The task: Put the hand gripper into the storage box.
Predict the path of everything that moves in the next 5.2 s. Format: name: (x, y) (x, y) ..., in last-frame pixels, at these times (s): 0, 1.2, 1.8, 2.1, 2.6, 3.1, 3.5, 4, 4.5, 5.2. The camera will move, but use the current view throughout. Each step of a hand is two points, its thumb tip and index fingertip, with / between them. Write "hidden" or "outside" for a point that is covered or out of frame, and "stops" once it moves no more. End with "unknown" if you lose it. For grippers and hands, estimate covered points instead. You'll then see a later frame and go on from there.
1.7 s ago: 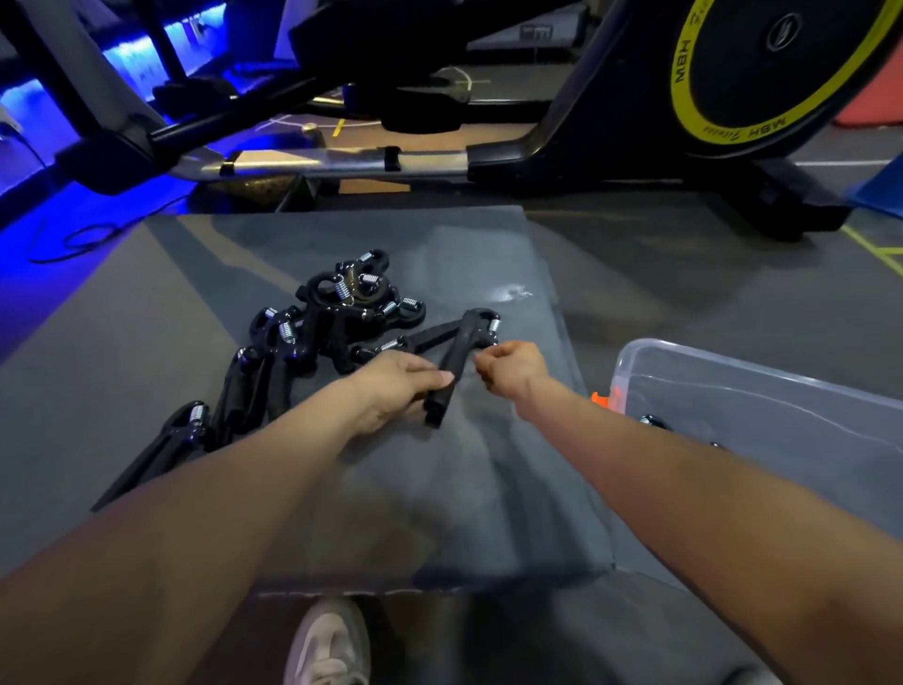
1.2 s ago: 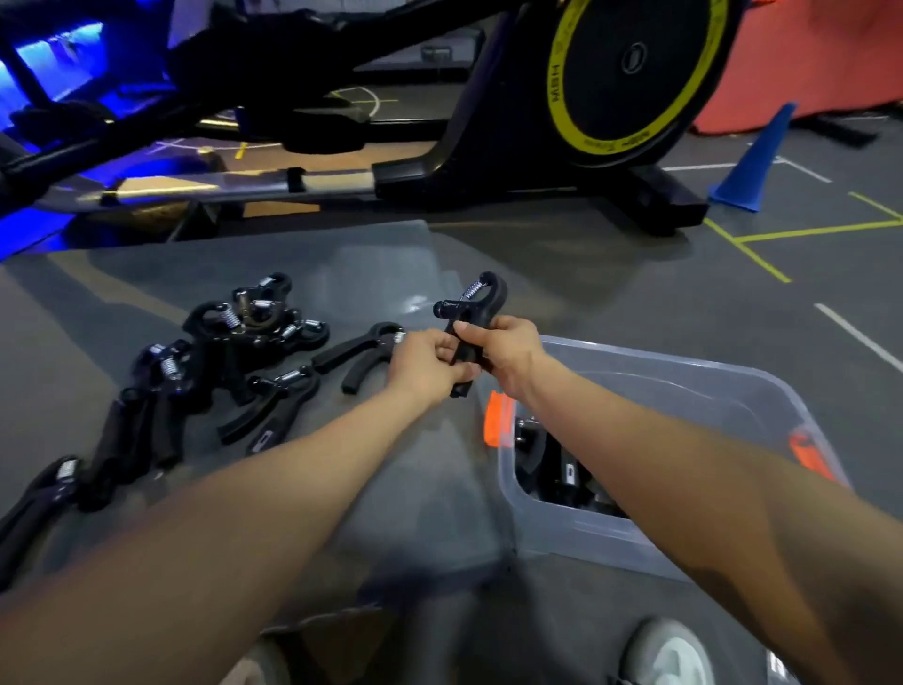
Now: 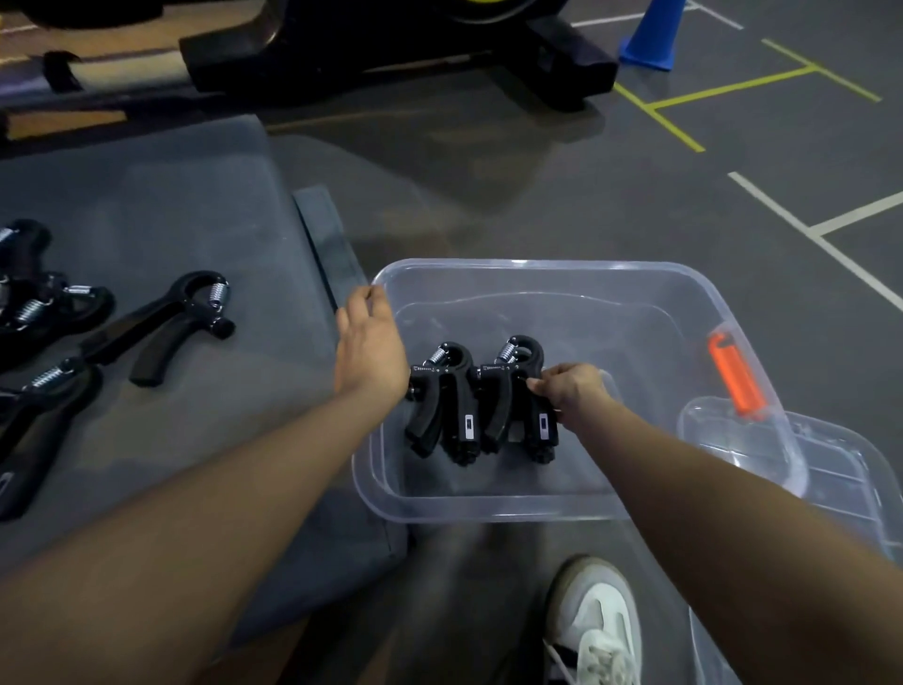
black hand gripper: (37, 421) (37, 421) (37, 421) (28, 430) (46, 439) (193, 326) (411, 316) (488, 343) (445, 386) (444, 400)
left hand: (383, 343)/(372, 279) (177, 352)/(164, 311) (3, 474)/outside outside outside (97, 361)/(102, 327) (370, 349)/(365, 315) (386, 353)/(380, 308) (387, 346)/(370, 293) (381, 338)/(368, 295)
right hand: (525, 387)/(533, 379) (292, 313)/(318, 291) (92, 423)/(103, 398) (22, 432)/(45, 430) (30, 427)/(79, 406) (205, 331)/(221, 324) (441, 330)/(451, 329) (510, 356)/(518, 349) (466, 380)/(470, 378) (446, 341)/(449, 323)

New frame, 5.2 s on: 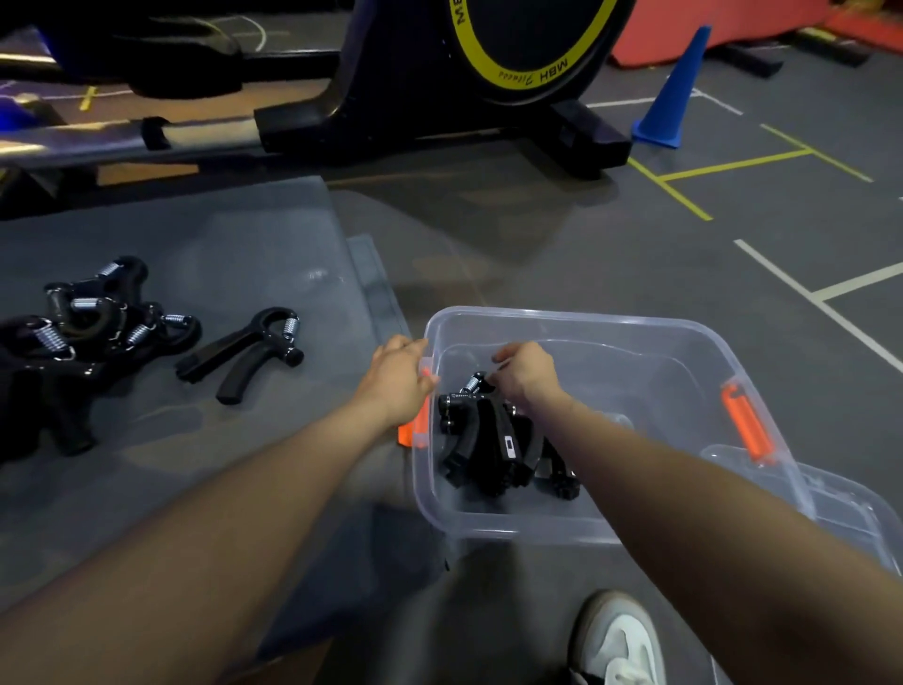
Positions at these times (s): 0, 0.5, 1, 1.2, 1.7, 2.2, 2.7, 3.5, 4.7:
black hand gripper: (250, 352) (250, 352) (250, 352) (249, 343) (311, 273) (508, 297) (549, 404) (546, 429) (546, 416)
left hand: (436, 371)/(424, 333) (264, 360)/(260, 334) (246, 384)/(222, 364) (247, 385)/(225, 368) (283, 301)/(294, 326) (480, 322)/(501, 332) (470, 397)/(458, 351) (432, 384)/(435, 333) (105, 414)/(82, 373)
right hand: (488, 377)/(490, 362) (335, 344)/(347, 328) (280, 356)/(292, 339) (287, 354)/(299, 338) (342, 310)/(362, 301) (523, 325)/(550, 321) (569, 419)/(582, 417) (569, 435)/(576, 434) (197, 375)/(224, 351)

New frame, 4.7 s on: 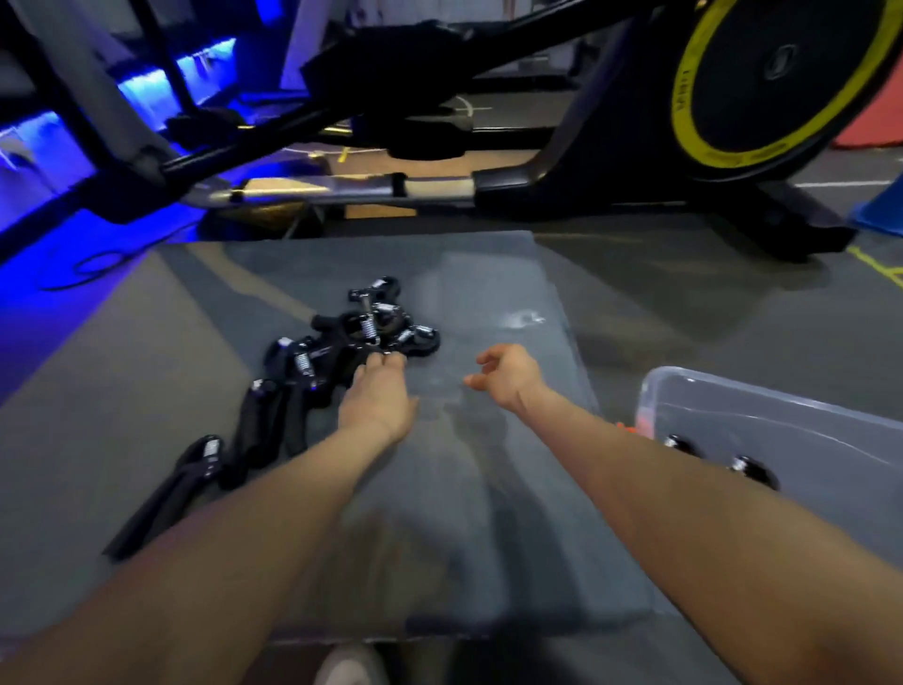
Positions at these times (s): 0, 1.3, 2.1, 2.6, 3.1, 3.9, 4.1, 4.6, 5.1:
black hand gripper: (356, 353) (384, 375) (532, 346) (753, 369) outside (847, 538) (831, 543) (828, 549) (832, 562)
left hand: (414, 393)/(400, 360) (382, 368)/(376, 341) (530, 336)/(513, 323) (750, 361)/(719, 343) (873, 466)/(859, 439) (806, 419)/(815, 386) (808, 421)/(815, 389) (807, 426)/(814, 390) (807, 426)/(803, 382)
right hand: (467, 379)/(480, 365) (411, 379)/(427, 369) (556, 368)/(559, 360) (746, 418)/(752, 394) outside (858, 568)/(853, 564) (845, 574)/(839, 567) (850, 570)/(825, 545) (855, 490)/(851, 470)

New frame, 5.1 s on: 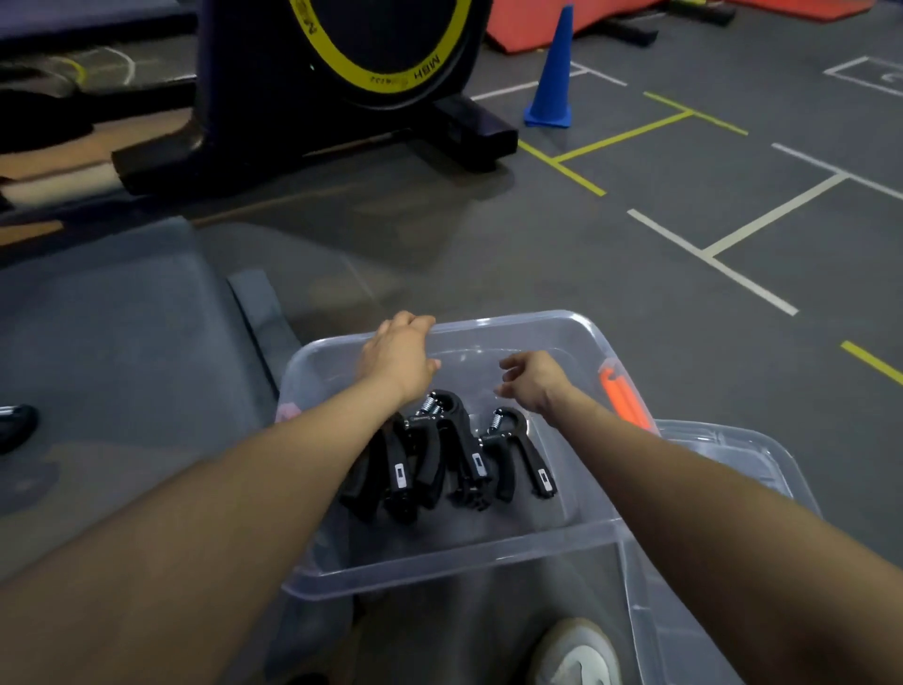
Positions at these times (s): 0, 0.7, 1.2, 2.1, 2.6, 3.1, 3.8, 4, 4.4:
black hand gripper: outside outside outside outside outside (298, 349) (529, 432) (529, 434) (513, 441)
left hand: (436, 356)/(430, 311) outside outside outside outside (273, 369)/(285, 360) (465, 458)/(454, 403) (479, 457)/(461, 400) (480, 457)/(460, 404)
right hand: (497, 392)/(500, 371) outside/(21, 453) outside outside outside (295, 390)/(322, 374) (549, 439)/(556, 435) (549, 437)/(552, 427) (530, 444)/(535, 434)

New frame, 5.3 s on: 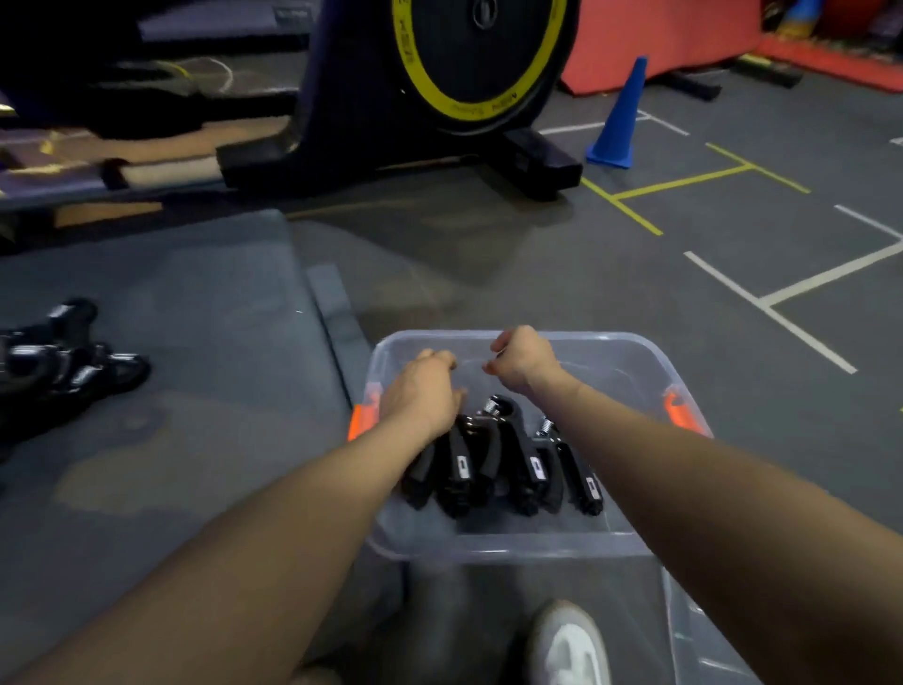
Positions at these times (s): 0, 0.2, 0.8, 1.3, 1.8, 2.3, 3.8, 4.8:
black hand gripper: outside outside outside outside (106, 372) (423, 344) (567, 443) (563, 444)
left hand: (462, 385)/(452, 360) (325, 373)/(317, 347) outside outside (86, 427)/(109, 404) (397, 391)/(408, 371) (512, 356)/(512, 316) (506, 360)/(512, 318)
right hand: (486, 363)/(494, 357) (348, 334)/(363, 336) (24, 485)/(49, 460) (57, 486)/(71, 462) (135, 407)/(173, 375) (428, 385)/(441, 371) (578, 461)/(589, 463) (578, 469)/(577, 449)

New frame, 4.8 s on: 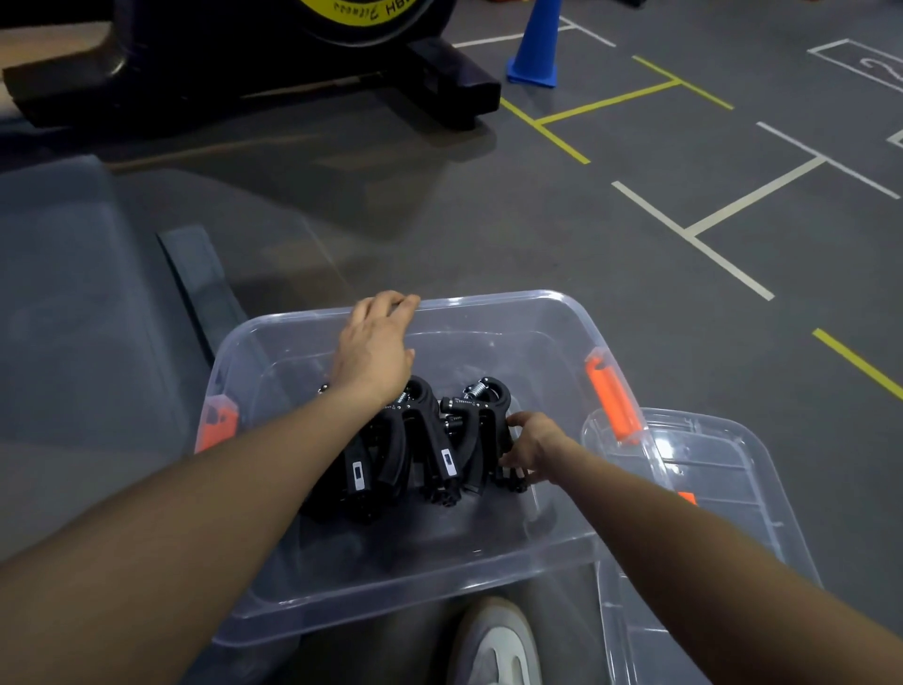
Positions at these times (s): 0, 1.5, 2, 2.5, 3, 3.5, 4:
black hand gripper: (484, 431) (470, 456) stops
black hand gripper: outside outside outside outside outside outside (362, 420)
left hand: (408, 341)/(412, 287) (241, 348)/(237, 298) outside outside outside outside (345, 409)/(355, 397)
right hand: (503, 456)/(504, 429) (328, 362)/(350, 326) outside outside outside outside (390, 442)/(408, 412)

